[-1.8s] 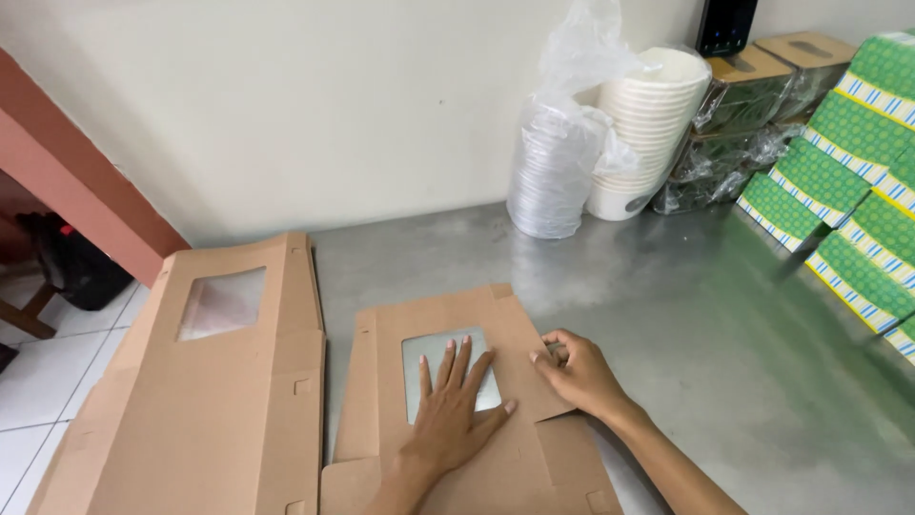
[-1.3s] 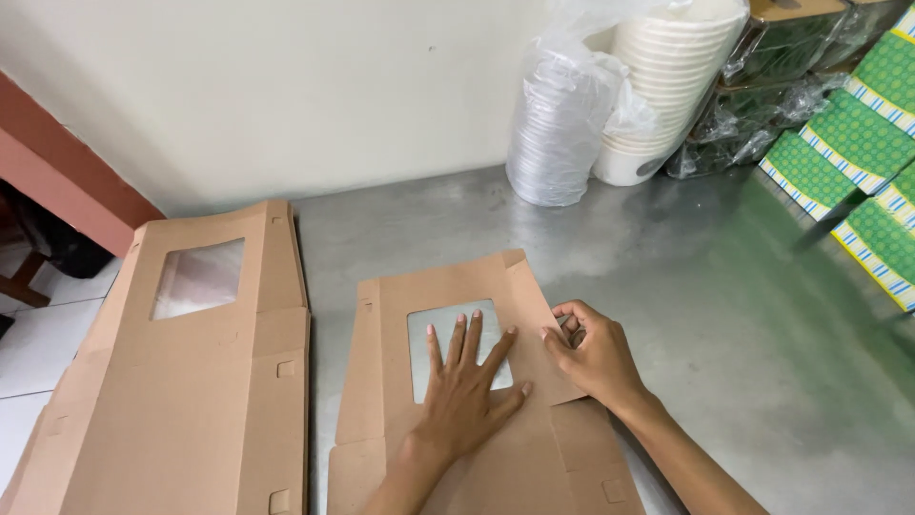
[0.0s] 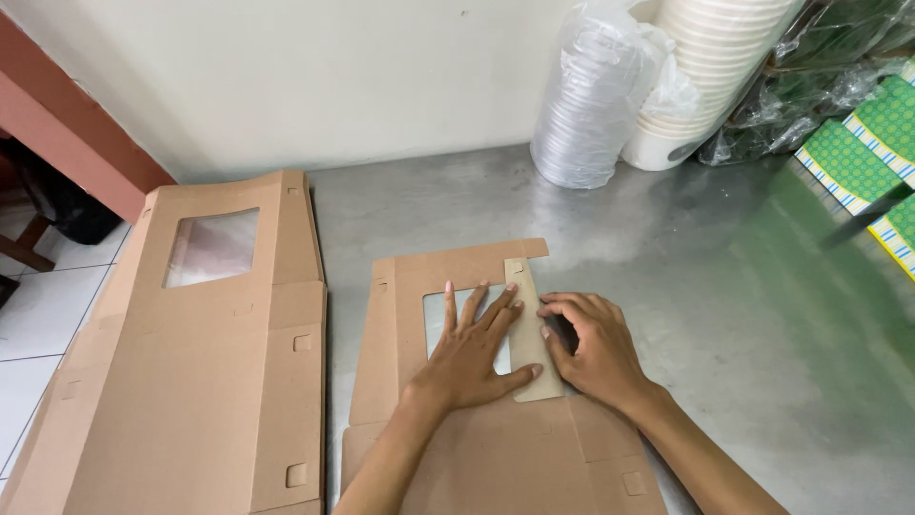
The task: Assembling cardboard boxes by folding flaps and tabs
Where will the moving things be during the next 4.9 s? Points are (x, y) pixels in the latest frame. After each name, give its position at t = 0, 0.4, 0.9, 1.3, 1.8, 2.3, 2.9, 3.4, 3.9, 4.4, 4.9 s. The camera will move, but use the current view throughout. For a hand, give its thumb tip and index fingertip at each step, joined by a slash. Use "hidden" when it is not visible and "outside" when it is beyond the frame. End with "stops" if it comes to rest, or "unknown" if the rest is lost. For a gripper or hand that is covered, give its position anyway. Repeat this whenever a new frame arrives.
brown cardboard box blank with clear window: (483, 421) (483, 423) (484, 422) (482, 421) (482, 422) (483, 422) (483, 421) (485, 421) (490, 429) (502, 439) (513, 419)
left hand: (537, 374)/(521, 309) (539, 377)/(522, 310) (535, 386)/(520, 306) (538, 388)/(519, 308) (539, 389)/(520, 309) (538, 391)/(521, 308) (538, 388)/(519, 309) (535, 391)/(520, 310) (416, 302)/(387, 259) (402, 284)/(390, 275) (410, 334)/(388, 325)
right hand: (545, 334)/(537, 317) (537, 291)/(542, 277) (531, 266)/(538, 250) (540, 312)/(547, 277) (560, 381)/(564, 335) (550, 335)/(555, 295) (529, 271)/(541, 249) (551, 360)/(547, 312) (564, 390)/(506, 350) (581, 394)/(517, 352) (548, 373)/(529, 343)

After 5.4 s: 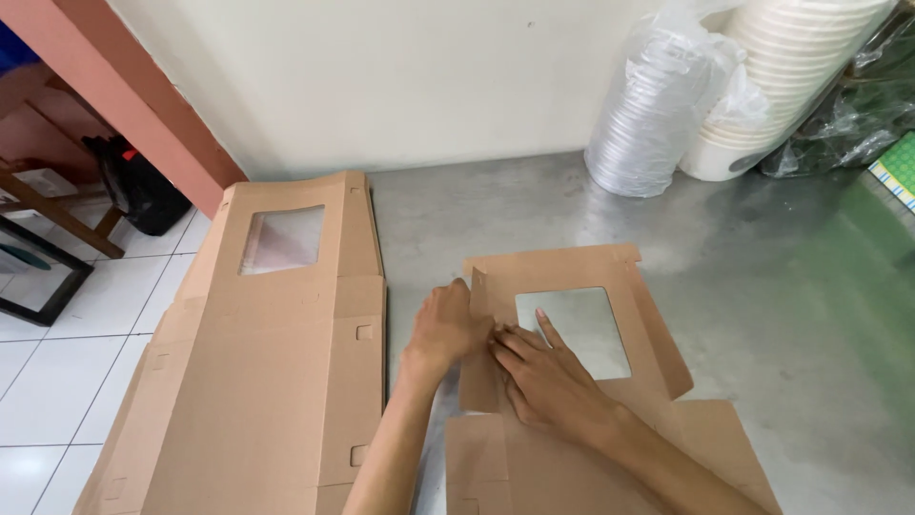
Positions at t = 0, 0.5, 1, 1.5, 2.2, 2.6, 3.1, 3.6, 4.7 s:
left hand: (483, 316)/(464, 310) (501, 304)/(503, 314) (498, 330)/(509, 305) (483, 283)/(477, 285) (494, 327)/(486, 319) (499, 393)/(488, 376) (499, 378)/(490, 365) (488, 322)/(489, 320) (504, 366)/(484, 333)
right hand: (508, 373)/(490, 343) (527, 323)/(519, 266) (515, 377)/(512, 301) stops

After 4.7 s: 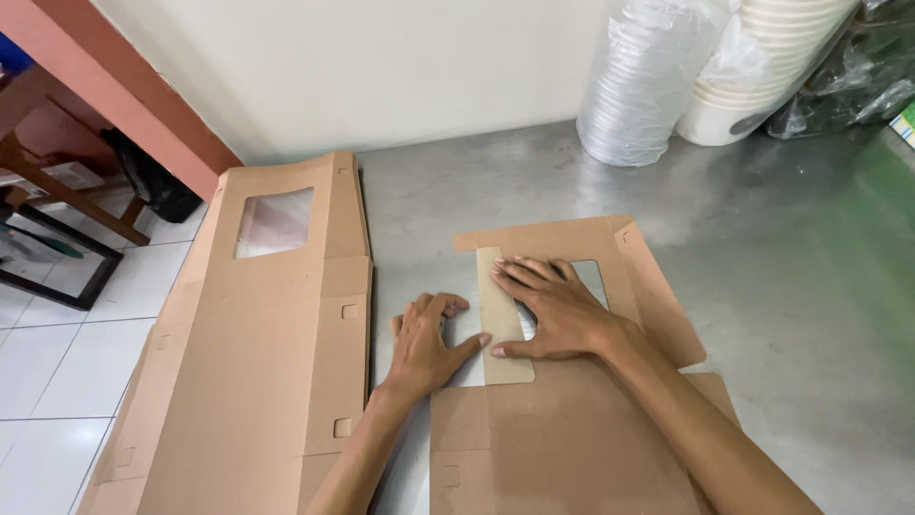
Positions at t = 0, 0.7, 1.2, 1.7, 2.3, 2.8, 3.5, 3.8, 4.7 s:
brown cardboard box blank with clear window: (569, 392) (572, 393) (564, 390) (574, 403) (560, 375) (458, 99) (486, 383) (485, 376) (500, 346)
left hand: (484, 342)/(466, 310) (476, 286)/(459, 272) (476, 251)/(463, 244) (502, 321)/(466, 297) (443, 314)/(446, 271) outside (377, 513)/(420, 510) (434, 503)/(439, 505) (557, 391)/(538, 323)
right hand: (490, 355)/(494, 277) (492, 355)/(492, 279) (491, 352)/(493, 275) (553, 278)/(545, 229) (643, 254)/(635, 233) outside (646, 465)/(616, 482) (622, 464)/(598, 478) (622, 308)/(606, 303)

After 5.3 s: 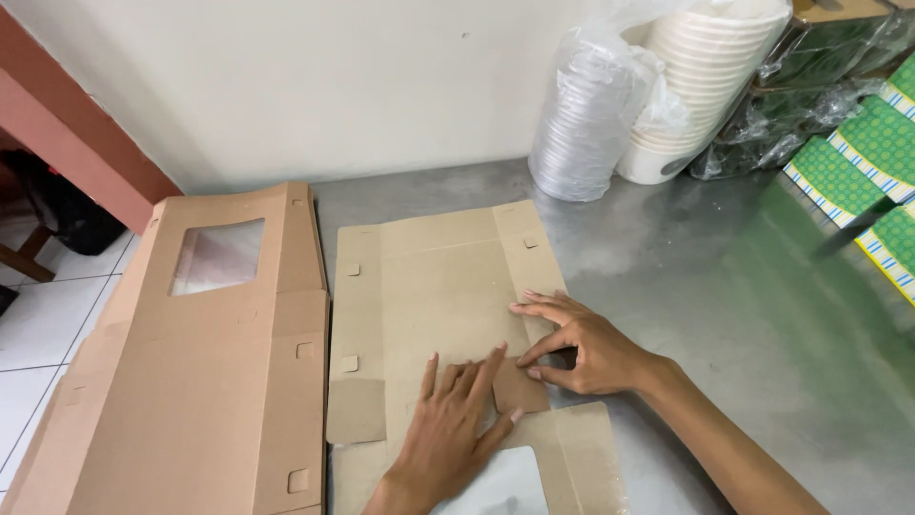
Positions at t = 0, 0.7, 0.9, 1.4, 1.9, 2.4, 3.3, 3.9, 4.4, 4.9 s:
brown cardboard box blank with clear window: (465, 395) (465, 398) (465, 396) (464, 396) (466, 397) (464, 397) (480, 412) (500, 417) stops
left hand: (520, 415)/(505, 358) (507, 410)/(510, 372) (507, 409)/(510, 373) (506, 410)/(510, 372) (506, 410)/(511, 373) (505, 413)/(510, 374) (423, 405)/(416, 405) (453, 400)/(451, 409) (423, 415)/(420, 381) (425, 459)/(421, 382)
right hand: (531, 374)/(517, 371) (531, 376)/(521, 335) (536, 395)/(516, 335) (532, 384)/(512, 334) (532, 372)/(513, 333) (540, 414)/(512, 333) (558, 396)/(529, 375) (466, 428)/(521, 410) stops

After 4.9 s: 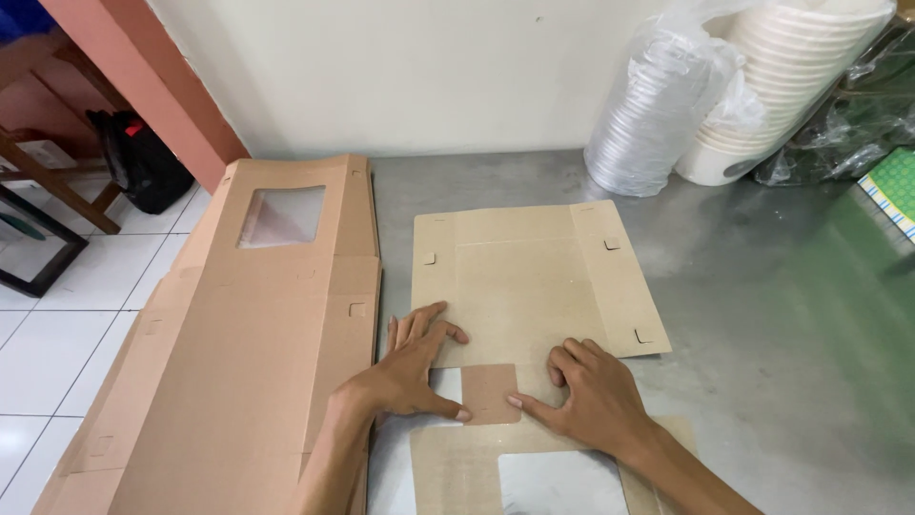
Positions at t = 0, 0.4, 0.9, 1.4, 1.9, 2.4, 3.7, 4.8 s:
brown cardboard box blank with clear window: (540, 395) (539, 397) (540, 395) (539, 394) (543, 395) (541, 394) (573, 369) (519, 360)
left hand: (464, 422)/(465, 351) (471, 418)/(468, 351) (465, 370)/(460, 331) (467, 392)/(467, 323) (467, 408)/(463, 320) (445, 396)/(459, 373) (428, 318)/(419, 290) (522, 387)/(470, 325)
right hand: (510, 404)/(564, 391) (511, 403)/(563, 390) (511, 400)/(562, 389) (510, 398)/(561, 389) (599, 383)/(578, 394) (620, 375)/(577, 371) (696, 264)/(711, 255) (582, 363)/(595, 347)

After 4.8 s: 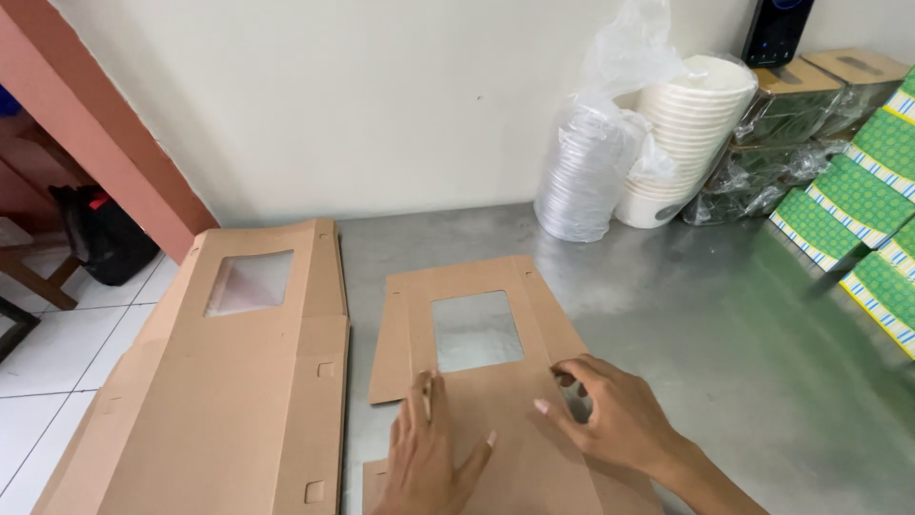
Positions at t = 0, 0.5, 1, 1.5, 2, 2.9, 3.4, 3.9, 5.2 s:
left hand: (491, 433)/(437, 374) (549, 470)/(525, 397) (545, 472)/(525, 396) (555, 464)/(526, 395) (551, 466)/(526, 393) (548, 468)/(527, 394) (549, 466)/(528, 395) (548, 468)/(528, 395) (466, 431)/(463, 362)
right hand: (544, 403)/(557, 386) (541, 420)/(530, 383) (561, 356)/(553, 340) (554, 375)/(551, 343) (563, 413)/(542, 340) (553, 394)/(542, 335) (546, 368)/(545, 339) (560, 420)/(543, 336) (482, 422)/(462, 388)

